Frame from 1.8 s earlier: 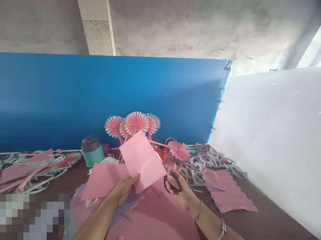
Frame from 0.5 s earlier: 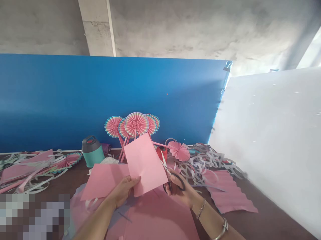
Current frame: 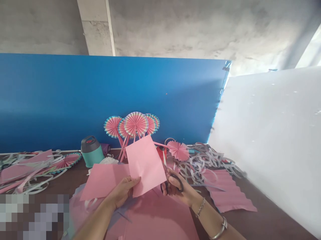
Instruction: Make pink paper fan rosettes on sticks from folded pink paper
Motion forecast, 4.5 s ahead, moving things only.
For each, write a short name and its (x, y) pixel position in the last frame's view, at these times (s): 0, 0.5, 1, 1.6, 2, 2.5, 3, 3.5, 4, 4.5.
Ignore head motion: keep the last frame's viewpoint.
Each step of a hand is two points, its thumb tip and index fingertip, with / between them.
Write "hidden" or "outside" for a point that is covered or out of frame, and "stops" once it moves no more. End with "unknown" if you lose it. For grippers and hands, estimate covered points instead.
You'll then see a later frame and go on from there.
pink paper sheet: (145, 165) (146, 166) (145, 164) (145, 164) (141, 159) (143, 161) (140, 159) (150, 169) (148, 169) (151, 168)
left hand: (142, 178)/(143, 188) (144, 178)/(145, 190) (144, 176)/(147, 185) (143, 176)/(144, 187) (139, 172)/(142, 178) (140, 173)/(145, 178) (138, 172)/(141, 176) (146, 181)/(151, 190) (148, 184)/(152, 191) (148, 182)/(150, 194)
right hand: (169, 178)/(168, 179) (169, 175)/(167, 180) (168, 173)/(169, 178) (167, 175)/(166, 171) (167, 175)/(166, 176) (166, 177)/(168, 179) (163, 181)/(164, 175) (169, 173)/(170, 183) (168, 169)/(169, 179) (168, 170)/(169, 179)

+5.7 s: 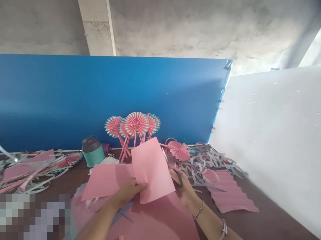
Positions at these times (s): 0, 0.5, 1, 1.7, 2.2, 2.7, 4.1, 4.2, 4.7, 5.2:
pink paper sheet: (152, 170) (154, 173) (151, 170) (152, 177) (156, 176) (156, 176) (156, 180) stops
left hand: (148, 184)/(151, 190) (148, 186)/(150, 195) (145, 183)/(147, 193) (148, 190)/(146, 199) (149, 191)/(153, 196) (148, 191)/(153, 195) (148, 193)/(149, 198) stops

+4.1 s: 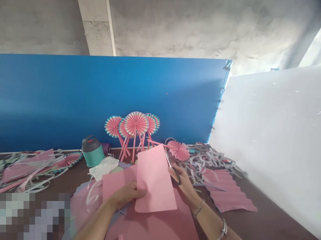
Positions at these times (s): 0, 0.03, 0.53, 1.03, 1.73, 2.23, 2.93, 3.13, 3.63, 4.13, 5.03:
pink paper sheet: (155, 180) (155, 180) (155, 180) (156, 182) (157, 184) (157, 184) (156, 185) (156, 179) (150, 168) (151, 171) hidden
black-handled scissors: (172, 170) (172, 170) (172, 171) (172, 170) (174, 169) (174, 169) (174, 168) (180, 164) (178, 166) (176, 173) hidden
right hand: (169, 168)/(172, 177) (169, 168)/(172, 177) (168, 168)/(171, 176) (168, 168)/(171, 177) (170, 166)/(170, 176) (169, 165)/(173, 176) (171, 164)/(175, 176) (176, 161)/(177, 166) (182, 173)/(181, 171) (179, 176)/(178, 173) unknown

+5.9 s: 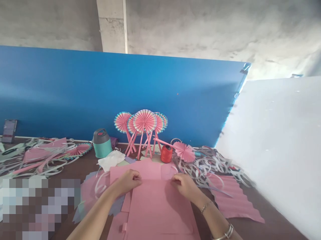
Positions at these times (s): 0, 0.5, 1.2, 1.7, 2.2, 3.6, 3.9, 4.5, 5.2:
pink paper sheet: (156, 207) (157, 207) (156, 209) (153, 211) (151, 212) (154, 213) stops
pink paper sheet: (144, 170) (139, 170) (141, 172) (125, 193) stops
white tape roll: hidden hidden hidden hidden (186, 167) (166, 168) (162, 171) (172, 171) (173, 177)
white tape strip: hidden hidden hidden hidden hidden hidden hidden (150, 173) (153, 183)
left hand: (140, 183)/(137, 186) (123, 170)/(125, 162) (140, 174)/(141, 170) (148, 189)/(152, 180) (147, 189)/(152, 182) (155, 183)/(162, 176) (153, 176)/(153, 180) (136, 170)/(135, 173) (133, 182)/(131, 181)
right hand: (173, 182)/(172, 186) (173, 184)/(168, 185) (173, 185)/(169, 187) (173, 181)/(170, 184) (187, 171)/(186, 173) (164, 179)/(162, 179) (163, 180)/(161, 183) (175, 178)/(176, 186) (180, 185)/(177, 191)

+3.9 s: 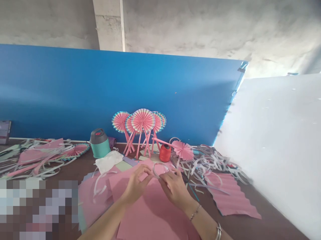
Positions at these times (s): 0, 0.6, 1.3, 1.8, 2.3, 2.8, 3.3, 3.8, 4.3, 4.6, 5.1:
white tape roll: (160, 170) (171, 170) (172, 176) (174, 176) (174, 176) (174, 175) (177, 168) (185, 164) (188, 169) stops
white tape strip: hidden (149, 173) (152, 182) (152, 183) (153, 183) (153, 182) (147, 168) (139, 151) (158, 177) (154, 173) (154, 181)
left hand: (152, 175)/(151, 179) (135, 170)/(133, 173) (131, 182)/(130, 181) (129, 183)/(129, 183) (129, 183)/(129, 183) (130, 181)/(129, 182) (134, 167)/(133, 169) (121, 154)/(121, 156) (139, 169)/(139, 173) (135, 167)/(133, 170) (134, 175)/(132, 178)
right hand: (162, 179)/(160, 183) (174, 177)/(174, 185) (179, 183)/(176, 190) (182, 184)/(181, 192) (183, 185)/(181, 192) (182, 184)/(180, 191) (181, 173)/(176, 177) (192, 169)/(186, 167) (168, 188)/(162, 169) (173, 181)/(173, 185) (176, 186)/(172, 182)

